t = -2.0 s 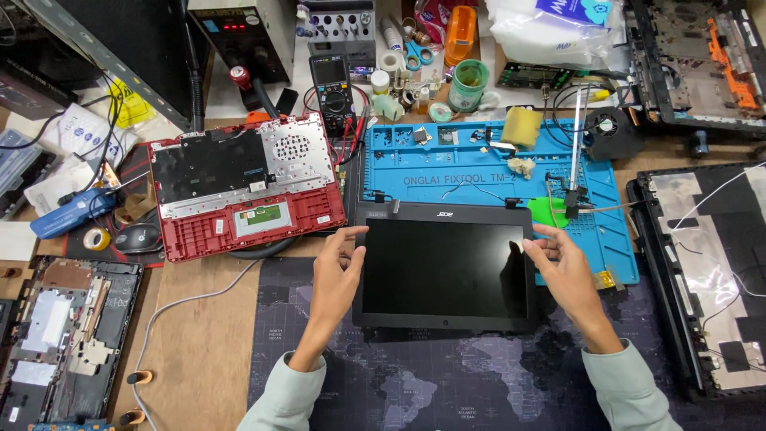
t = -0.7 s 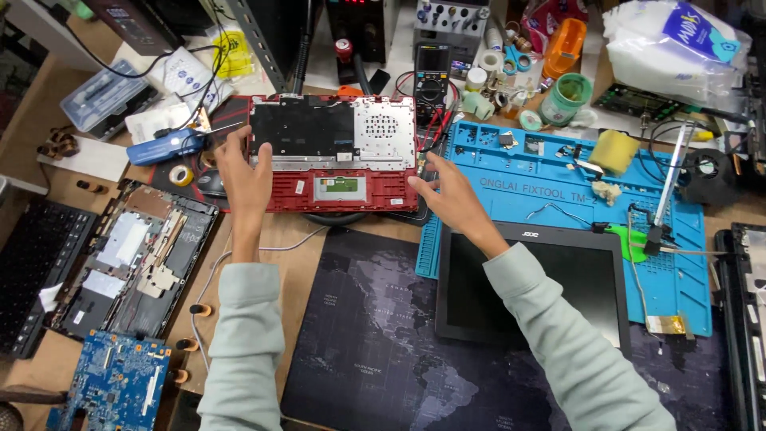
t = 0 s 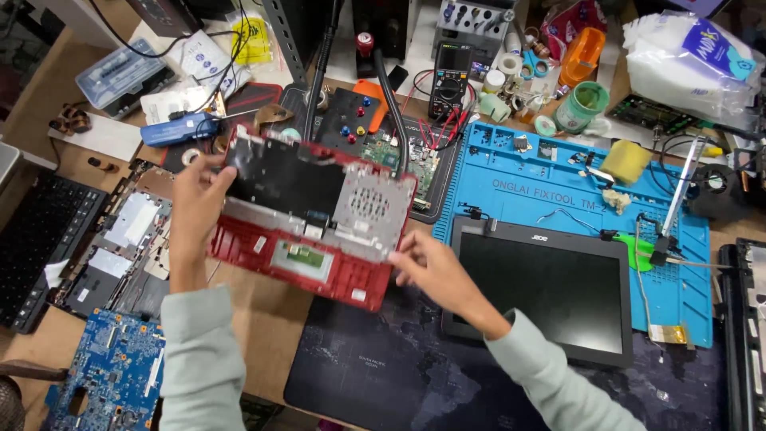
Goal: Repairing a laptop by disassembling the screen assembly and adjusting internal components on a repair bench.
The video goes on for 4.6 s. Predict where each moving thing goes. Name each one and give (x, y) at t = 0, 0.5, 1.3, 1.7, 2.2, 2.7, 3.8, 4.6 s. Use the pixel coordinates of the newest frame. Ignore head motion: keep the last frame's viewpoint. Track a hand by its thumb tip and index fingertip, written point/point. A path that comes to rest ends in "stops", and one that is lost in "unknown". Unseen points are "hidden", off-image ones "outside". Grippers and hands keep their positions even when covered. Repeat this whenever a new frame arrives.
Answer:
red laptop palmrest with keyboard plate: (309, 215) (292, 274) (301, 270) (307, 269) (311, 256) (309, 262) (298, 238) (298, 238)
black hot air station hose: (399, 138) (399, 138) (399, 138) (399, 138) (399, 138) (399, 138) (343, 209) (332, 209)
left hand: (231, 171)/(224, 159) (228, 223)/(225, 224) (239, 213)/(237, 216) (246, 207)/(244, 218) (248, 199)/(248, 204) (317, 205)/(330, 183) (335, 217)/(334, 208) (484, 345)/(504, 315)
right hand: (392, 258)/(396, 254) (369, 299)/(379, 307) (373, 290)/(383, 298) (388, 278)/(398, 288) (385, 282)/(393, 279) (385, 282)/(392, 279) (387, 273)/(389, 247) (520, 328)/(520, 326)

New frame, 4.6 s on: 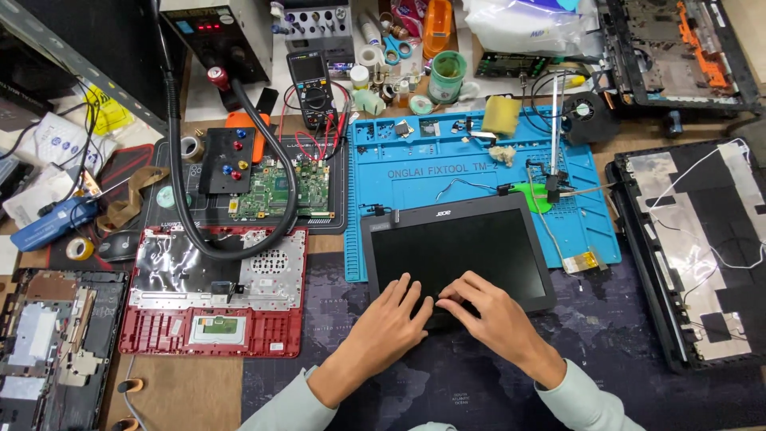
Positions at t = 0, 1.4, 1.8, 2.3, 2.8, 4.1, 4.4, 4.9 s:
Acer laptop screen assembly with red lid: (457, 257) (443, 184) (431, 159) (421, 152) (414, 150) (407, 200) (427, 197) (413, 204)
long black pry tool: hidden hidden hidden hidden hidden (480, 178) (523, 169) (618, 203)
left hand: (422, 331)/(429, 297) (408, 173)/(387, 157) (363, 136)/(359, 126) (356, 137)/(355, 147) (366, 137)/(355, 142) (317, 199)/(326, 191) (345, 198)/(339, 188) (500, 199)/(492, 177)
right hand: (441, 305)/(442, 303) (456, 165)/(458, 157) (397, 74)/(400, 82) (308, 29)/(306, 13) (298, 8)/(300, 9) (471, 197)/(485, 180) (492, 199)/(491, 168) (607, 170)/(594, 166)

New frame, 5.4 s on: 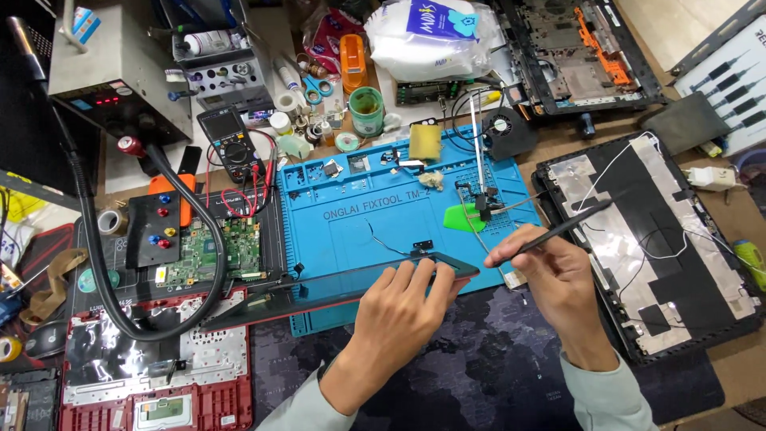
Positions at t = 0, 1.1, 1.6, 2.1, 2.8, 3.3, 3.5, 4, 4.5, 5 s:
Acer laptop screen assembly with red lid: (341, 291) (342, 298) (339, 288) (334, 287) (340, 282) (337, 284) (337, 285) (339, 278) (339, 276) (355, 273)
long black pry tool: (553, 232) (573, 319) (601, 267) (516, 247) (464, 240) (439, 244) (414, 249) (427, 279) (438, 352) (442, 224)
left hand: (469, 278)/(437, 282) (465, 278)/(440, 289) (442, 269)/(438, 265) (379, 278)/(363, 294) (377, 275)/(361, 292) (386, 274)/(360, 289) (386, 276)/(361, 292) (385, 271)/(362, 286) (386, 271)/(362, 285) (364, 279)/(343, 285)
right hand: (515, 256)/(500, 254) (507, 293)/(511, 292) (528, 267)/(533, 253) (448, 281)/(453, 264) (427, 281)/(432, 261) (392, 284)/(398, 268) (372, 288)/(379, 274) (394, 288)/(399, 275) (389, 299)/(397, 299) (389, 269)/(398, 255)

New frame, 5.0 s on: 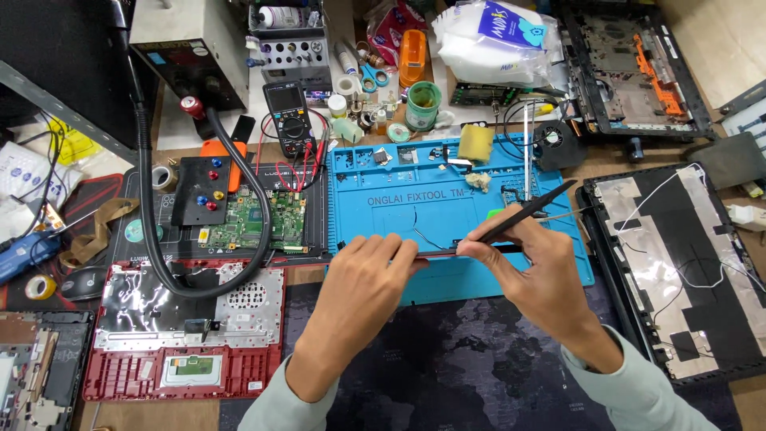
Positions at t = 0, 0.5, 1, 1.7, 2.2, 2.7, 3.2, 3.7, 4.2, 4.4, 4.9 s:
Acer laptop screen assembly with red lid: (421, 253) (404, 257) (410, 254) (401, 263) (402, 265) (398, 265) (405, 257) (414, 261) (391, 270) (417, 296) (370, 343)
long black pry tool: (522, 214) (470, 218) (413, 328) (372, 240) (317, 241) (292, 330) (411, 252) (599, 228) (662, 223) (643, 209) (504, 225)
left hand: (424, 261)/(404, 264) (405, 267)/(372, 267) (388, 263)/(374, 262) (344, 275)/(330, 266) (320, 264)/(314, 271) (308, 268)/(308, 274) (337, 270)/(319, 255) (444, 261)/(441, 249) (468, 277)/(446, 274) (406, 287)/(392, 282) (353, 286)/(367, 288)
right hand: (461, 252)/(471, 239) (418, 256)/(426, 243) (371, 279)/(372, 281) (325, 263)/(332, 261) (279, 274)/(281, 267) (281, 289)/(261, 292) (369, 275)/(374, 258) (527, 255)/(532, 244) (612, 235)/(606, 234) (598, 228)/(591, 223) (451, 253)/(455, 244)

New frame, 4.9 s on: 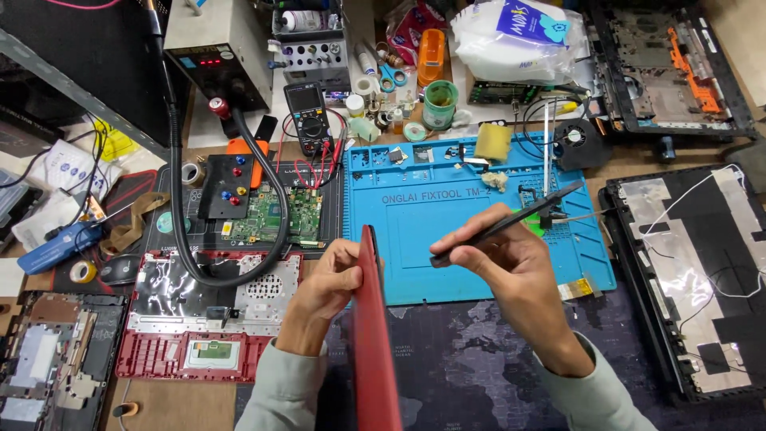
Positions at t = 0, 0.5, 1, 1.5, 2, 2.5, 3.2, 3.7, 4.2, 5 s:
Acer laptop screen assembly with red lid: (375, 335) (354, 336) (397, 339) (418, 341) (425, 343) (429, 349) stops
long black pry tool: (507, 223) (489, 208) (478, 200) (497, 203) (495, 207) (499, 209) (443, 206) (449, 210) (452, 210) (439, 206)
left hand: (358, 278)/(374, 283) (401, 269)/(420, 269) (401, 234)/(417, 246) (411, 276)/(397, 239) (441, 277)/(421, 270) (445, 289)/(424, 274) (454, 292)/(420, 290) (454, 291)/(422, 292) (454, 293)/(428, 262) (390, 276)/(384, 282)
right hand: (453, 249)/(458, 241) (428, 240)/(422, 233) (440, 239)/(437, 230) (470, 238)/(459, 235) (467, 244)/(460, 241) (474, 256)/(465, 249) (421, 255)/(423, 249) (429, 259)/(431, 259) (435, 252)/(436, 249) (414, 247)/(419, 244)

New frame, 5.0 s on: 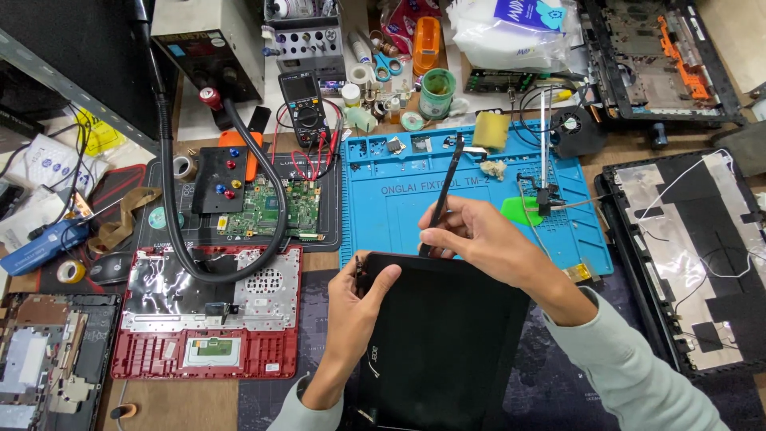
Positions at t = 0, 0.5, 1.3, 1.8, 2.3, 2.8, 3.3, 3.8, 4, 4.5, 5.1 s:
Acer laptop screen assembly with red lid: (440, 341) (444, 342) (446, 343) (448, 339) (445, 332) (405, 238) (413, 240) (404, 248) stops
long black pry tool: (443, 194) (421, 193) (419, 203) (434, 190) (430, 181) (595, 140) (606, 217) (619, 241) (631, 256) (649, 207) (596, 225)
left hand: (396, 266)/(389, 273) (403, 266)/(400, 272) (398, 262)/(397, 271) (397, 273)/(400, 262) (389, 257)/(397, 250) (460, 172)/(471, 161) (502, 231)/(510, 220) (498, 248)/(513, 231) (499, 246)/(516, 229) (503, 245)/(507, 220) (501, 245)/(501, 224)
right hand: (419, 236)/(423, 233) (400, 235)/(406, 233) (395, 244)/(399, 246) (411, 228)/(415, 226) (408, 217)/(406, 208) (533, 154)/(537, 150) (548, 222)/(556, 222) (560, 241)/(570, 244) (555, 242)/(560, 249) (567, 227)/(571, 218) (534, 236)/(534, 227)

